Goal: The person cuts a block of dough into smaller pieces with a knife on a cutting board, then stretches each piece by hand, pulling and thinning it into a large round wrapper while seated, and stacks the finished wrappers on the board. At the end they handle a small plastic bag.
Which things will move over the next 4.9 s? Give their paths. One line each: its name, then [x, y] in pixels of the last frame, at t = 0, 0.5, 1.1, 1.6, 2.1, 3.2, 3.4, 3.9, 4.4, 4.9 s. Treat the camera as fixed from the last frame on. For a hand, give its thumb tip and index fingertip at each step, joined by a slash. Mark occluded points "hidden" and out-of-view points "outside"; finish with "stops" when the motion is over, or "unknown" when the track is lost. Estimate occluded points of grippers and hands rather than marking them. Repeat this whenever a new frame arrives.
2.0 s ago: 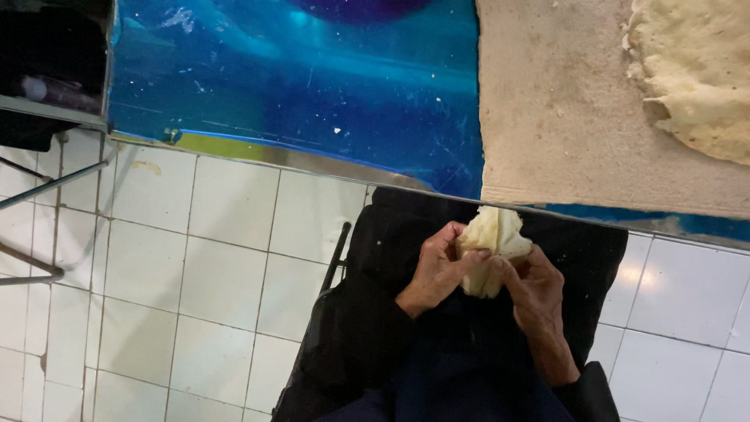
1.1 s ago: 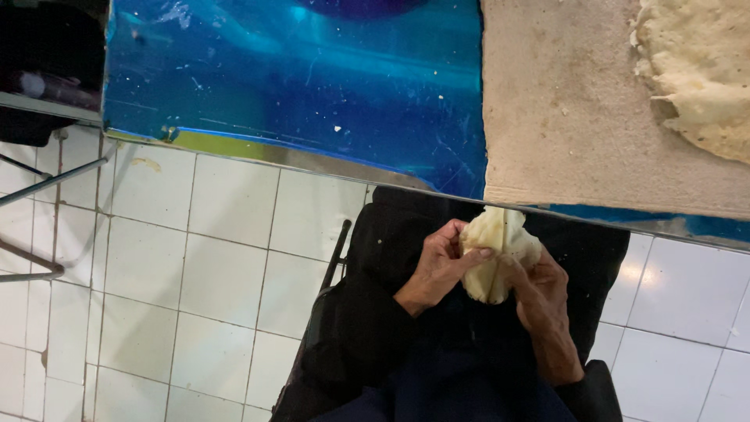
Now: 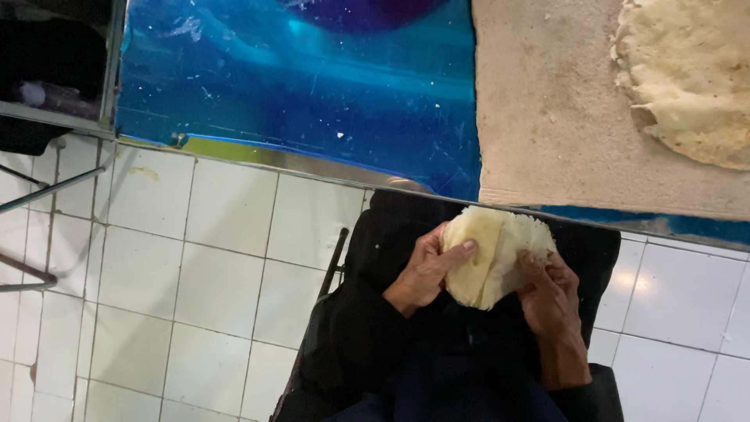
small stack of thin round wrappers: [473, 258] [470, 254] [474, 258] [454, 269] [471, 257] [466, 253] [479, 252] [532, 251] [550, 247] [546, 253]
thin round pale wrapper: [521, 252] [545, 274] [582, 301] [628, 310] outside [748, 7] [748, 39] stops
left hand: [471, 243]/[479, 230] [454, 235]/[467, 215] [449, 243]/[470, 217] [437, 241]/[460, 222] [462, 229]/[481, 208] [449, 228]/[473, 210] [450, 230]/[479, 212] [499, 285]/[533, 250] [518, 283]/[544, 263] [525, 289]/[547, 281]
right hand: [529, 252]/[521, 232] [588, 272]/[583, 251] [643, 295]/[638, 282] [683, 315]/[667, 303] outside [680, 153]/[720, 105] [663, 246]/[675, 229] [521, 288]/[535, 276] [522, 294]/[541, 286] [533, 291]/[543, 280]

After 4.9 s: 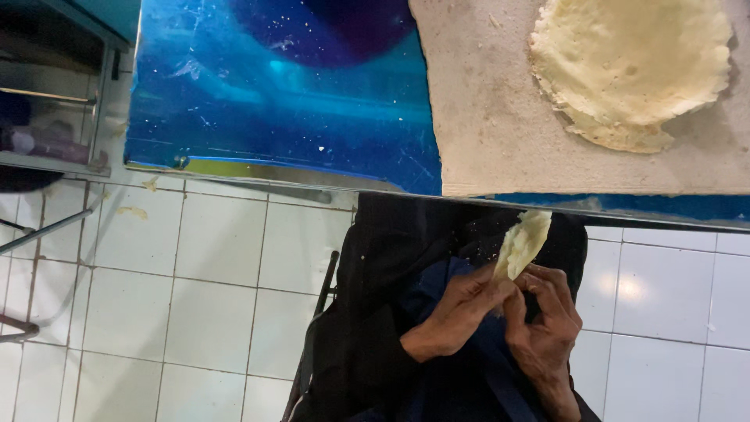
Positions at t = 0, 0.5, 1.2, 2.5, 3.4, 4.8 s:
small stack of thin round wrappers: [520, 249] [508, 254] [478, 262] [467, 254] [462, 267] [457, 261]
left hand: [505, 284]/[525, 276] [500, 288]/[509, 276] [477, 269]/[480, 260] [468, 255]/[463, 250] [470, 270]/[466, 260] [454, 256]/[454, 250]
right hand: [513, 285]/[520, 274] [512, 293]/[515, 283] [508, 273]/[495, 271] [493, 271]/[488, 249] [491, 269]/[489, 259] [482, 277]/[484, 255]

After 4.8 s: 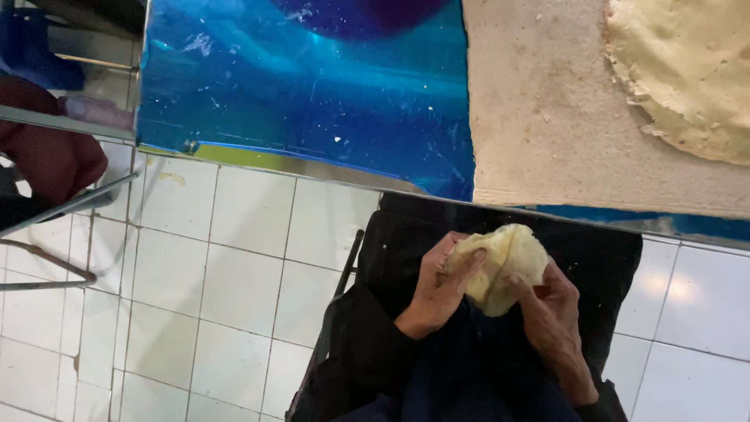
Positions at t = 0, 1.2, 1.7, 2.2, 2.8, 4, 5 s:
small stack of thin round wrappers: [484, 260] [485, 252] [486, 254] [486, 251] [482, 257] [454, 254] [473, 248]
thin round pale wrapper: [519, 265] [537, 261] [544, 262] [541, 257] [542, 266] outside outside
left hand: [482, 255]/[483, 248] [485, 251]/[482, 240] [478, 257]/[479, 246] [482, 261]/[480, 247] [477, 258]/[476, 248] [442, 237]/[450, 224] [460, 238]/[469, 216]
right hand: [511, 278]/[516, 253] [519, 280]/[523, 257] [541, 273]/[532, 262] [506, 282]/[524, 257] [525, 283]/[525, 263] outside [652, 191]/[683, 136]

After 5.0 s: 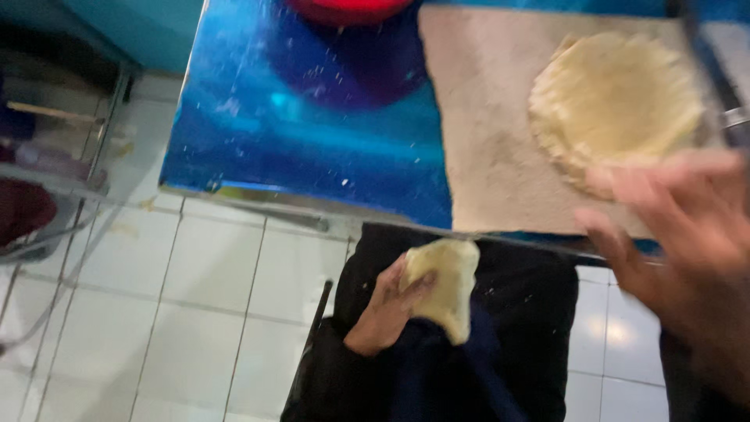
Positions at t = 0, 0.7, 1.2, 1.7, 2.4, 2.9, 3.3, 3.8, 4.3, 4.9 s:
small stack of thin round wrappers: [445, 285] [483, 291] [483, 281] [474, 289] [471, 289] [455, 292] [454, 287] [420, 282] [423, 273] [431, 278]
thin round pale wrapper: hidden hidden hidden hidden [488, 306] [499, 302] [515, 308] [566, 337] outside [614, 79]
left hand: [434, 277]/[439, 257] [457, 309]/[461, 268] [464, 345]/[483, 303] [475, 311]/[482, 304] [465, 304]/[472, 286] [456, 291]/[461, 277] [441, 289]/[453, 274] [392, 276]/[399, 268] [404, 266]/[415, 256] [416, 273]/[425, 260]
right hand: [576, 227]/[588, 188] [513, 294]/[515, 280] [470, 312]/[482, 299] [486, 312]/[480, 302] [500, 299]/[497, 295] [517, 301]/[511, 286] [544, 312]/[533, 293] [605, 343]/[604, 330] [703, 131]/[698, 96] [598, 139]/[592, 103]

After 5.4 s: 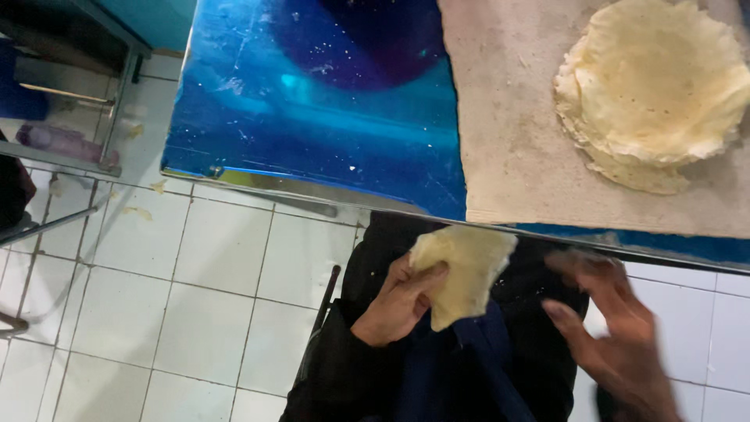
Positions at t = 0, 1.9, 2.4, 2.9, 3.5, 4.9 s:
small stack of thin round wrappers: [464, 270] [423, 346] [419, 344] [419, 343] [416, 339] [428, 329]
small clear plastic bag: hidden hidden hidden hidden [28, 244] [464, 254]
left hand: [443, 269]/[456, 248] outside/[11, 267] unknown
right hand: [549, 311]/[559, 267] [412, 319]/[410, 318] [412, 316]/[410, 318] [416, 314]/[415, 317] [416, 312]/[418, 317] [433, 290]/[428, 271]

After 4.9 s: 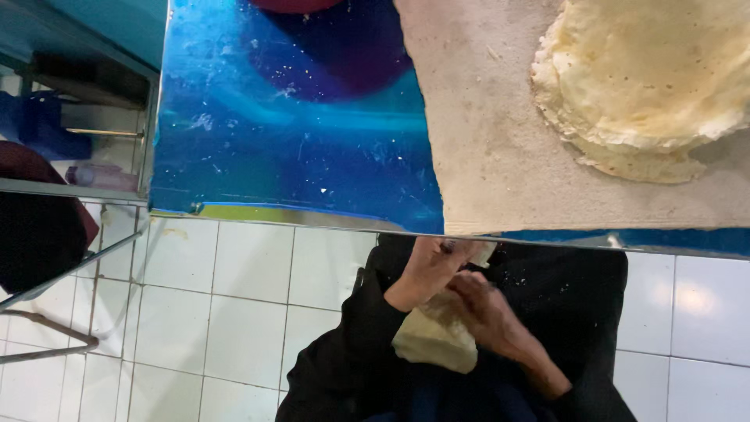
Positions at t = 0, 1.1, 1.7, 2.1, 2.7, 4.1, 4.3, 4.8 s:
small stack of thin round wrappers: [434, 336] [434, 336] [434, 336] [434, 336] [446, 341] [397, 121] stops
small clear plastic bag: [478, 252] [483, 282] [482, 281] [494, 286] [496, 298] [509, 283] stops
left hand: [474, 242]/[478, 235] [474, 267]/[482, 275] [472, 264]/[477, 263] [446, 295]/[430, 252] [418, 327]/[427, 310] [352, 98]/[290, 32] [451, 374]/[458, 331] [504, 289]/[497, 269]
right hand: [448, 293]/[441, 274] [498, 281]/[490, 263] [490, 278]/[493, 261] [505, 281]/[503, 264] [506, 285]/[498, 279] [513, 266]/[504, 263] [509, 269]/[502, 264] [506, 270]/[502, 265]

